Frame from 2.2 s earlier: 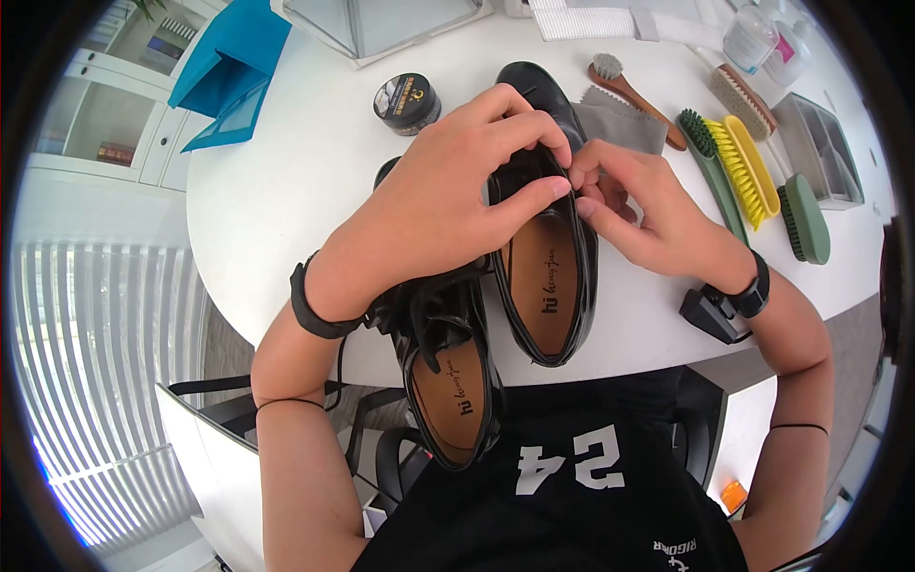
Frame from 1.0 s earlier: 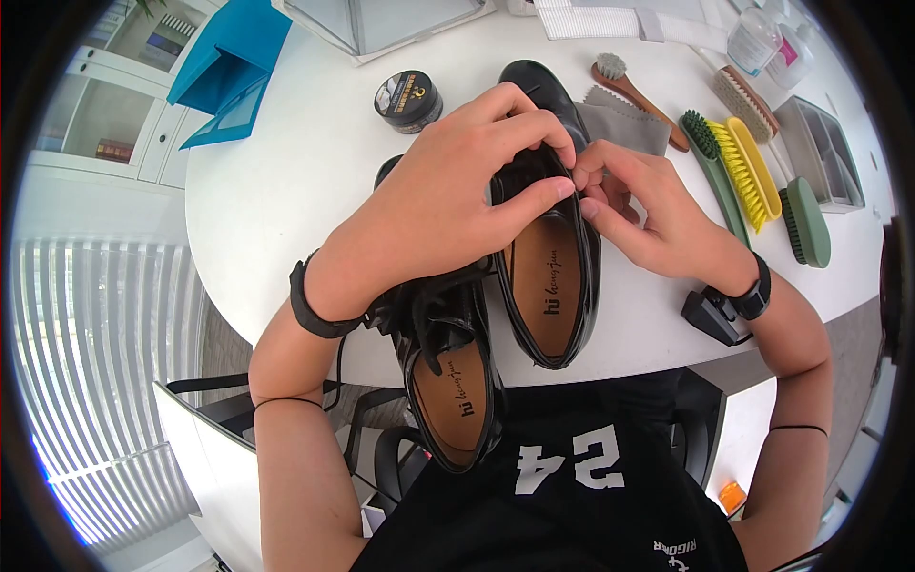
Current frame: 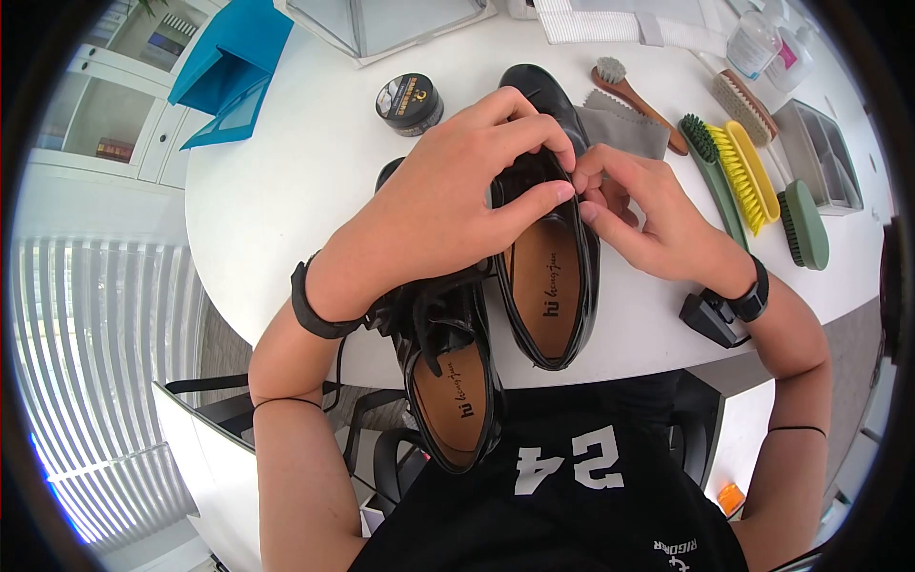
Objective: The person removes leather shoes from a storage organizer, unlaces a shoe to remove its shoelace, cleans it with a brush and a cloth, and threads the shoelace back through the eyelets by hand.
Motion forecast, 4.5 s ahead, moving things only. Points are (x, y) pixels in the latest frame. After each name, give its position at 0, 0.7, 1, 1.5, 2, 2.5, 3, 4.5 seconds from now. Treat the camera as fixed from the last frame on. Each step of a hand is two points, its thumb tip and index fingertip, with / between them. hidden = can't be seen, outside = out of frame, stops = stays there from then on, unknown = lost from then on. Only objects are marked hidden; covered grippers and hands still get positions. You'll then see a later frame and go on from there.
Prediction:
black shoelace: (562, 173) (556, 169) (553, 168) (557, 170) (550, 150) (556, 144) (564, 146) (560, 156)
right hand: (582, 211)/(589, 194) (589, 208)/(593, 190) (588, 210)/(588, 187) (585, 202)/(580, 174) (589, 199)/(565, 146) (590, 195)/(567, 122) (604, 181)/(587, 120) (620, 174)/(626, 172)

